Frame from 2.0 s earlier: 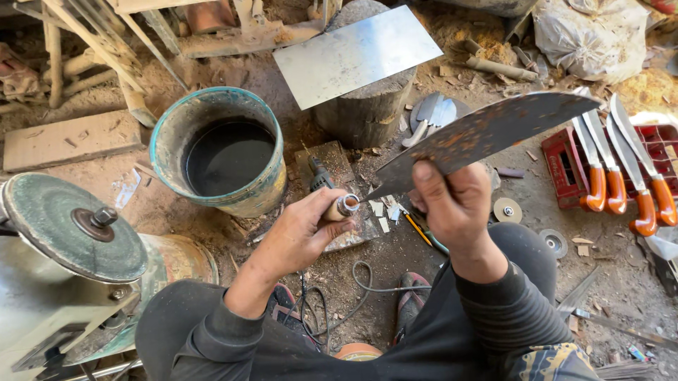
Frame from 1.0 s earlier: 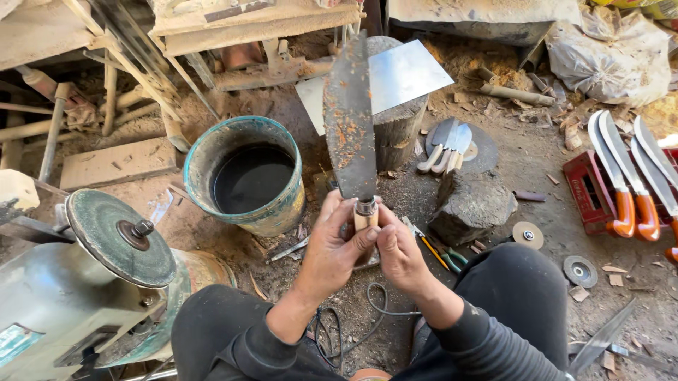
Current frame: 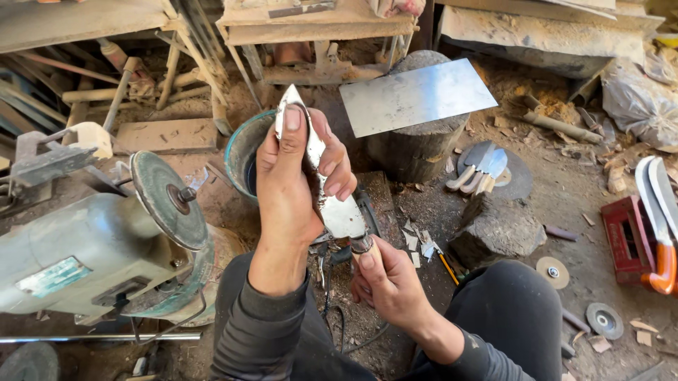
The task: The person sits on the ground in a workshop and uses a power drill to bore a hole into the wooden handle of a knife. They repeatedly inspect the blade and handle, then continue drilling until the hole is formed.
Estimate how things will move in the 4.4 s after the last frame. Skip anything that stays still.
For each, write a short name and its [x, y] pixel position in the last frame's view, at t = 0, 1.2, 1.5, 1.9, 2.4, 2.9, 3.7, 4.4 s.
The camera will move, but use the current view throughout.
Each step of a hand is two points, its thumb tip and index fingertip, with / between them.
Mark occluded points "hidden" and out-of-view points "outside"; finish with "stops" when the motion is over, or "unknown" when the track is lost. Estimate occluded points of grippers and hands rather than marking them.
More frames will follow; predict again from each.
steel knife blade: [326, 180] [301, 161] [288, 171] [286, 167] [293, 160] [292, 163] [322, 167] [355, 181]
wooden knife handle: [367, 259] [350, 258] [341, 264] [338, 266] [342, 248] [341, 253] [363, 254] [388, 251]
left hand: [284, 116]/[319, 135] [279, 130]/[297, 143] [266, 121]/[279, 143] [268, 124]/[274, 146] [266, 133]/[291, 151] [263, 129]/[288, 147] [254, 115]/[317, 113] [333, 130]/[367, 127]
right hand: [367, 254]/[361, 270] [360, 250]/[330, 252] [341, 269]/[318, 239] [342, 269]/[316, 243] [357, 227]/[318, 248] [354, 234]/[315, 237] [362, 238]/[351, 249] [389, 257]/[373, 240]

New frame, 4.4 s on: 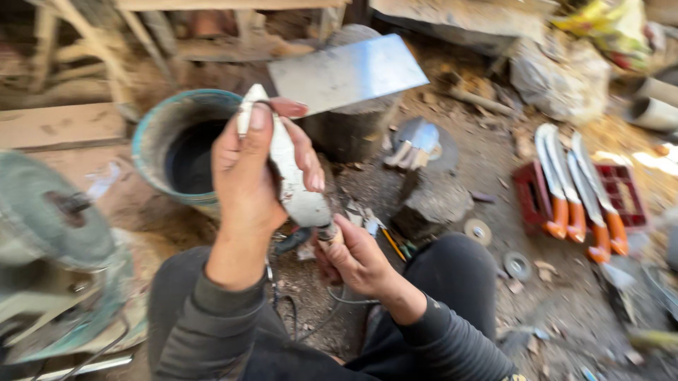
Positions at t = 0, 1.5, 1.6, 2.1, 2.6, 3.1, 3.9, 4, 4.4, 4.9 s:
steel knife blade: [291, 169] [399, 151] [379, 147] [312, 154] [280, 160] [259, 147] [263, 149] [269, 158] [351, 188] [592, 110]
wooden knife handle: [333, 241] [362, 240] [342, 239] [330, 259] [312, 255] [306, 243] [303, 260] [305, 262] [325, 267] [498, 169]
left hand: [258, 114]/[298, 109] [392, 142]/[400, 136] [372, 129]/[389, 128] [275, 109]/[311, 126] [241, 118]/[273, 131] [247, 122]/[277, 127] [239, 115]/[265, 124] [240, 114]/[262, 125] [347, 149]/[357, 161] [251, 228]/[234, 219]
right hand: [335, 246]/[318, 230] [393, 186]/[393, 183] [379, 193]/[376, 183] [339, 237]/[330, 251] [310, 242]/[309, 254] [308, 241]/[267, 228] [319, 244]/[287, 236] [312, 241]/[301, 224] [351, 194]/[357, 185] [584, 115]/[576, 135]

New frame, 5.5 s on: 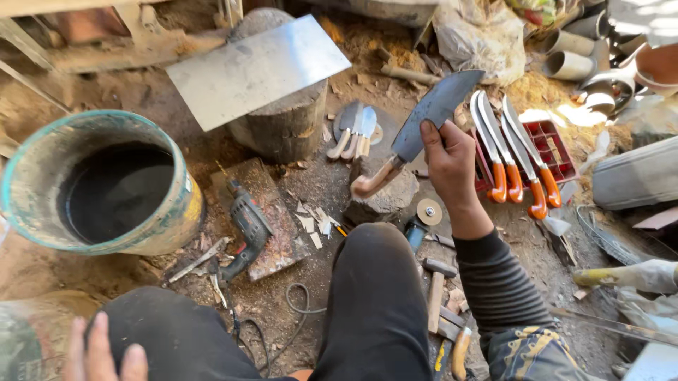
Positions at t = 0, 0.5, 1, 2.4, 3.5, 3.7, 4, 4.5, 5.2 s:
steel knife blade: [434, 113] [352, 162] [255, 219] [129, 199] [112, 206] [180, 218] [231, 207] [347, 282] [335, 286]
wooden knife handle: [376, 179] [301, 290] [247, 355] [204, 287] [186, 345] [235, 352] [302, 318] [427, 294] [426, 303]
left hand: [139, 345]/[105, 325] [164, 301]/[123, 273] [217, 177]/[261, 169] [100, 153]/[134, 157] [52, 168]/[127, 179] [83, 186]/[203, 170] [227, 235]/[236, 204] [152, 296]/[136, 281] outside/[145, 361]
right hand: [426, 126]/[423, 139] [351, 188]/[333, 187] [271, 229]/[267, 238] [184, 356]/[196, 283] [225, 283]/[222, 266] [228, 276]/[220, 269] [279, 259]/[277, 235] [431, 295]/[386, 290] [390, 291]/[401, 300]

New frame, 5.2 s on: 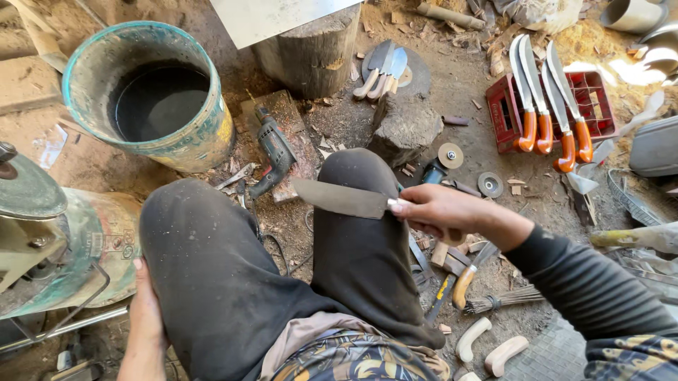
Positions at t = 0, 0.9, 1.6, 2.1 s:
steel knife blade: [342, 199] [440, 105] [537, 40] [471, 54]
wooden knife handle: [429, 220] [403, 206] [473, 97] [422, 93]
left hand: [133, 261]/[166, 255] [423, 147]/[434, 144] [297, 95]/[291, 80] [265, 93]/[254, 68]
right hand: [396, 206]/[405, 218] [453, 170]/[441, 147] [532, 37]/[528, 62] [450, 72]/[451, 78]

